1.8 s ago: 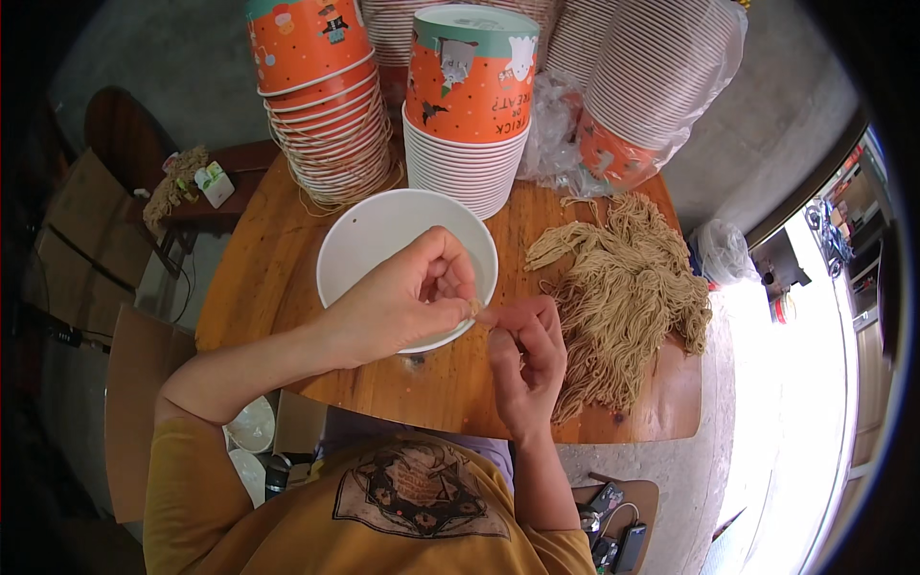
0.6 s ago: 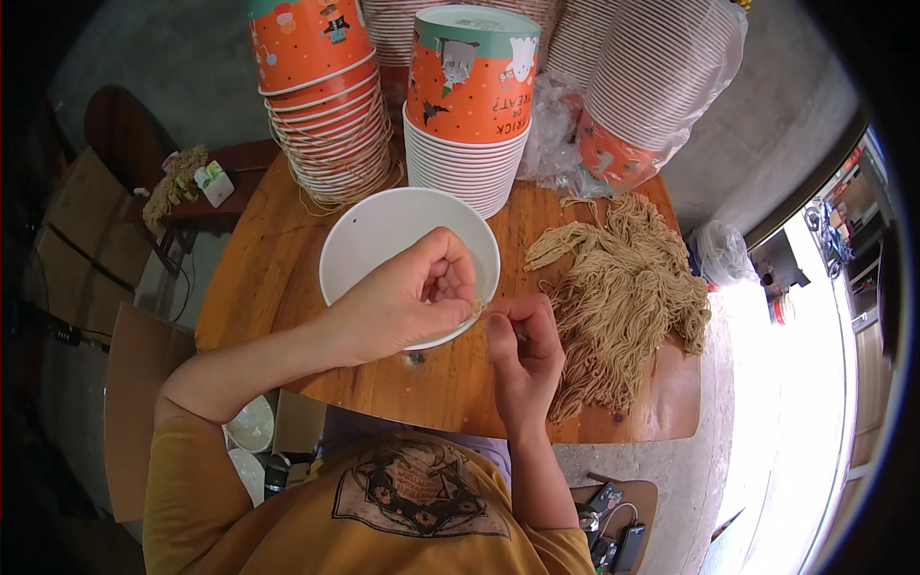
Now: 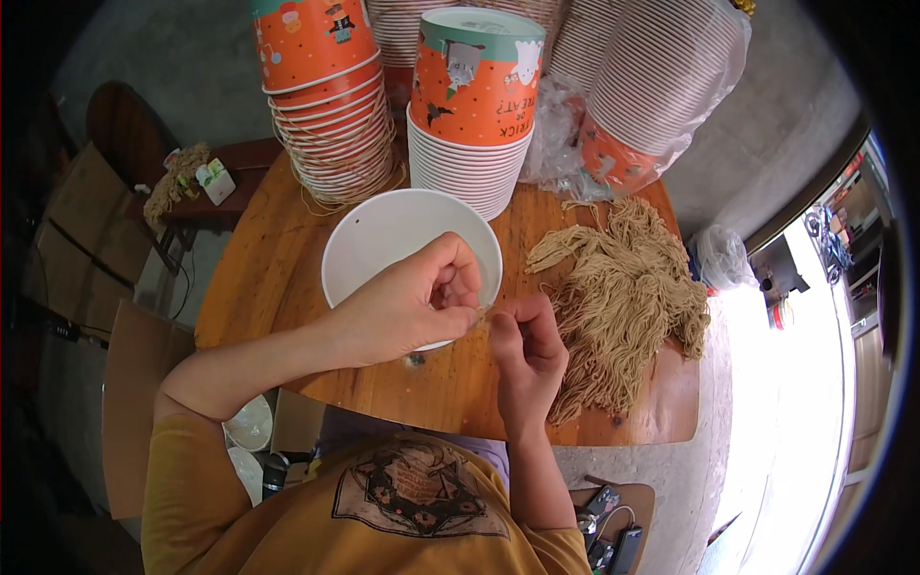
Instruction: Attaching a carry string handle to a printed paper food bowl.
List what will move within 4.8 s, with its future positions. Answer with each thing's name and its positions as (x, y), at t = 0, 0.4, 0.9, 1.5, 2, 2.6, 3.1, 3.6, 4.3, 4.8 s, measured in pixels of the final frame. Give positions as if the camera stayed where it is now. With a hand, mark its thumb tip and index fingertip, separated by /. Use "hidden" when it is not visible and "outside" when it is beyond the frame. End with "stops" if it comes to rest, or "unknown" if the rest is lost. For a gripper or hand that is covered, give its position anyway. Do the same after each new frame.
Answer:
right hand: (494, 319)/(497, 328) (497, 324)/(495, 323) (491, 328)/(496, 319) (489, 326)/(500, 325) (486, 323)/(498, 318) (483, 324)/(492, 321) (481, 328)/(489, 317) (492, 323)/(501, 320) (511, 312)/(516, 309) (515, 313)/(517, 308)

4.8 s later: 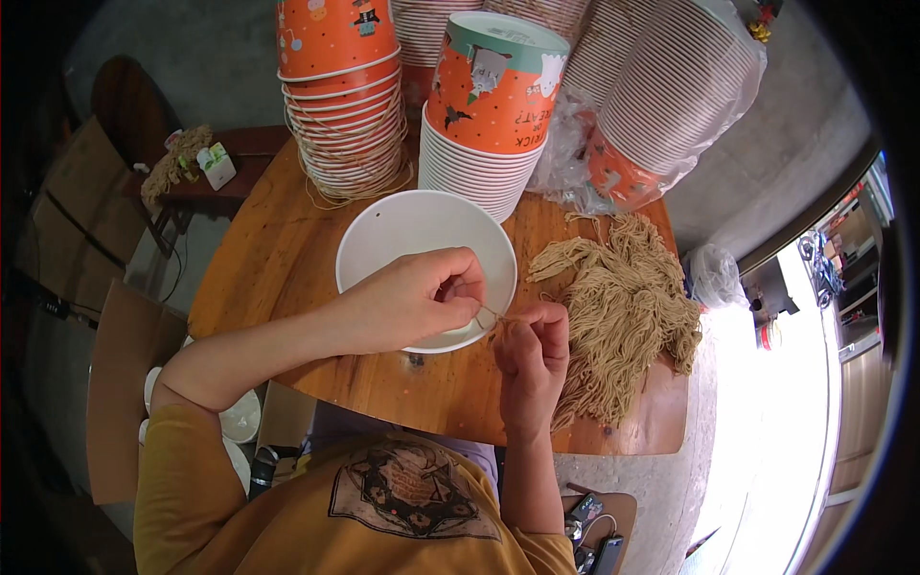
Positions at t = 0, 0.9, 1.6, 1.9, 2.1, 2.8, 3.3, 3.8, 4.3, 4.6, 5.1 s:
orange printed paper bowl with white interior: (425, 267) (425, 269) (424, 266) (429, 277) (431, 278) (446, 277) (443, 278) (443, 275) (438, 278) (437, 280) (439, 259)
tan twine string: (490, 316) (485, 319) (516, 342) (509, 342) (505, 340) (455, 349) (413, 292) (425, 305) (424, 315) (423, 313) (437, 238)
left hand: (474, 310)/(470, 304) (463, 302)/(460, 292) (490, 334)/(495, 323) (491, 341)/(489, 334) (490, 342)/(484, 337) (385, 345)/(398, 332) (404, 306)/(391, 298) (386, 324)/(379, 314) (380, 358)/(376, 336) (372, 357)/(371, 341) (347, 253)/(362, 246)
right hand: (519, 321)/(521, 316) (517, 336)/(514, 333) (573, 336)/(563, 327) (505, 355)/(520, 339) (507, 350)/(519, 340) (514, 349)/(518, 340) (431, 282)/(434, 281) (454, 283)/(462, 287) (454, 288)/(465, 295) (455, 293)/(462, 299) (533, 223)/(518, 230)

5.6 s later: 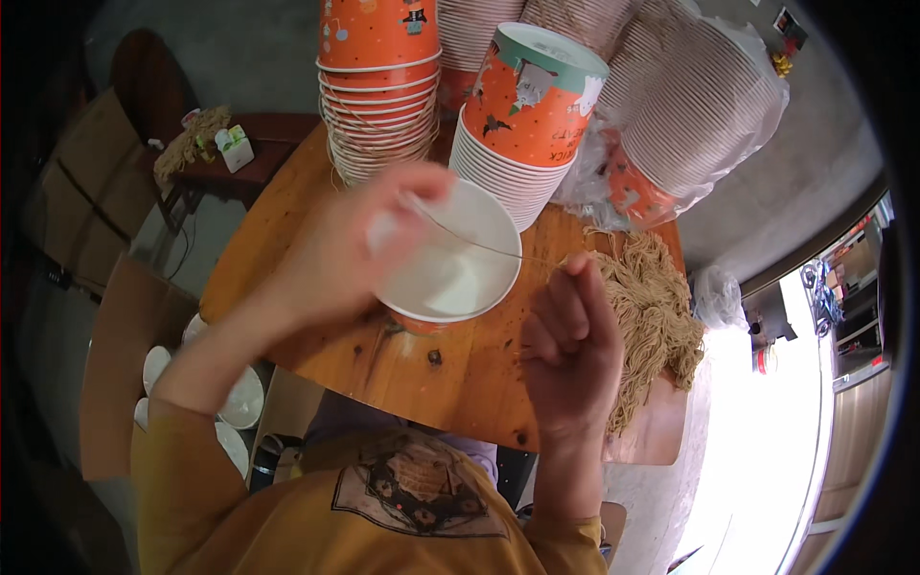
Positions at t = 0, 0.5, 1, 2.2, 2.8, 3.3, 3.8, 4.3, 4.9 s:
tan twine string: (482, 246) (511, 259) (510, 255) (506, 249) (502, 245) (502, 248) (505, 285) (518, 285) (520, 303)
left hand: (422, 244)/(443, 188) (460, 383)/(466, 375) (464, 361)/(461, 340) (452, 305)/(466, 282) (480, 283)/(478, 283) (494, 284)/(495, 268) (503, 296)/(506, 295) (510, 302)/(510, 309) (513, 308)/(518, 308)
right hand: (597, 264)/(575, 265) (586, 296)/(572, 286) (473, 375)/(479, 352) (483, 325)/(496, 325) (495, 314)/(505, 301) (487, 315)/(504, 298) (523, 298)/(529, 279) (535, 299)/(540, 290) (498, 326)/(511, 325)

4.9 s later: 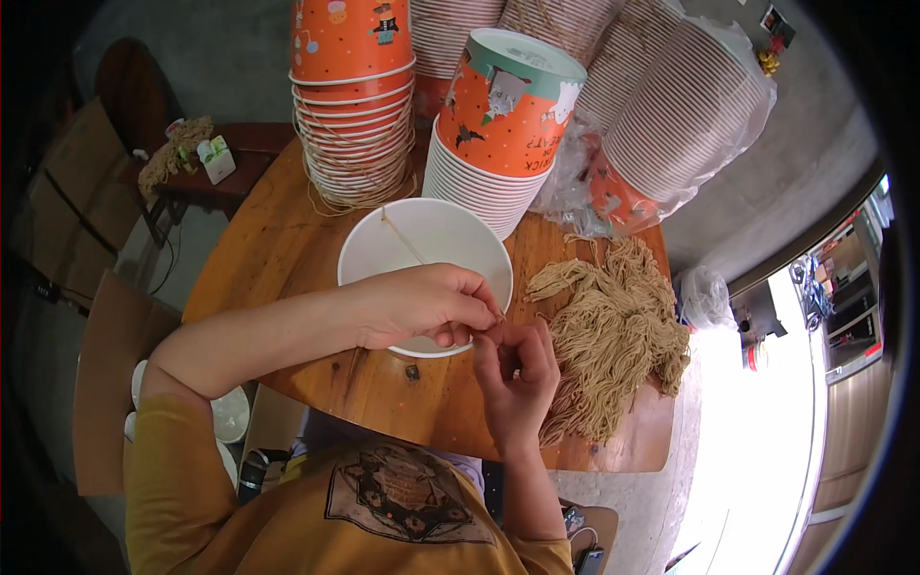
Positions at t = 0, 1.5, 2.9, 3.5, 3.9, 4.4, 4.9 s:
orange printed paper bowl with white interior: (425, 275) (439, 272) (445, 275) (445, 276) (460, 268) stops
tan twine string: (497, 318) (483, 325) (489, 327) (483, 335) (485, 327) (481, 317) (494, 311)
left hand: (490, 323)/(495, 323) (465, 328)/(481, 309) (480, 346)/(487, 313) (473, 341)/(475, 327) (471, 335)/(490, 312) (472, 330)/(478, 316) (479, 328)/(470, 314)
right hand: (475, 341)/(489, 340) (492, 328)/(498, 328) (498, 330)/(497, 328) (497, 339)/(498, 332) (493, 335)/(497, 331) stops

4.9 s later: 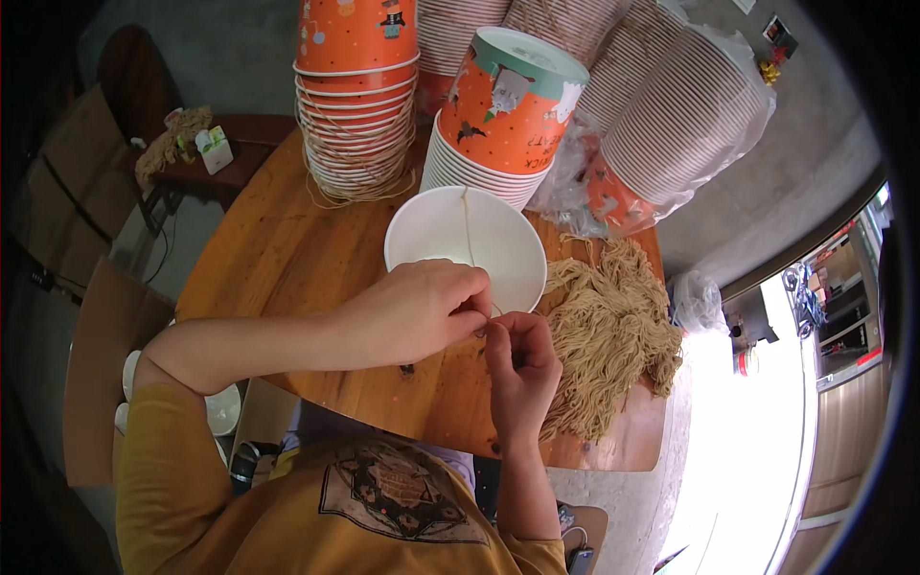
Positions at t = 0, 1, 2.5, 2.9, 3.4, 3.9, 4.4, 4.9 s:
orange printed paper bowl with white interior: (466, 260) (473, 265) (481, 265) (502, 261) (504, 265) (507, 273) (493, 271) (493, 269)
tan twine string: (492, 308) (497, 307) (487, 310) (509, 291) (505, 292) (516, 284) (493, 299) (498, 291)
left hand: (476, 323)/(468, 309) (480, 313)/(489, 280) (481, 328)/(503, 276) (488, 328)/(515, 289) (478, 334)/(502, 285) (484, 342)/(516, 308) (474, 329)/(492, 281) (474, 328)/(478, 276)

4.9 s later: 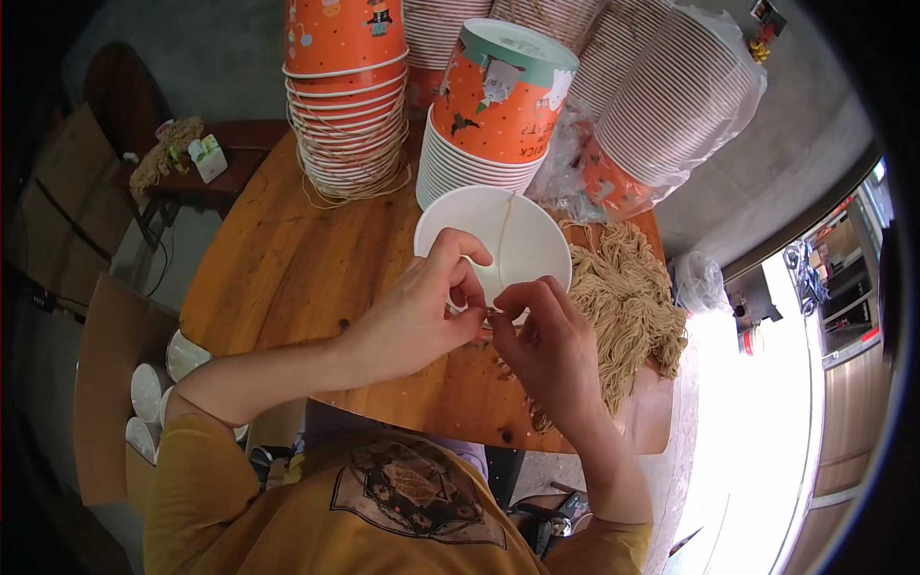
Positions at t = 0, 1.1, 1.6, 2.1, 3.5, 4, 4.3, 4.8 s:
orange printed paper bowl with white interior: (493, 259) (492, 259) (495, 260) (496, 261) (457, 260) (460, 257) stops
tan twine string: (499, 280) (511, 295) (516, 296) (507, 293) (518, 287) (529, 299) (521, 309) (510, 315)
left hand: (477, 318)/(478, 267) (473, 327)/(482, 311) (473, 302)/(479, 289) (492, 304)/(511, 280) (514, 324)/(509, 326) (523, 315)/(517, 318) (520, 308)/(519, 310) (501, 314)/(515, 299)
right hand: (501, 319)/(511, 306) (517, 333)/(526, 326) (514, 338)/(523, 331) (495, 329)/(507, 324) (531, 293)/(532, 279) (498, 340)/(513, 327) (489, 331)/(506, 321) (513, 324)/(524, 320)

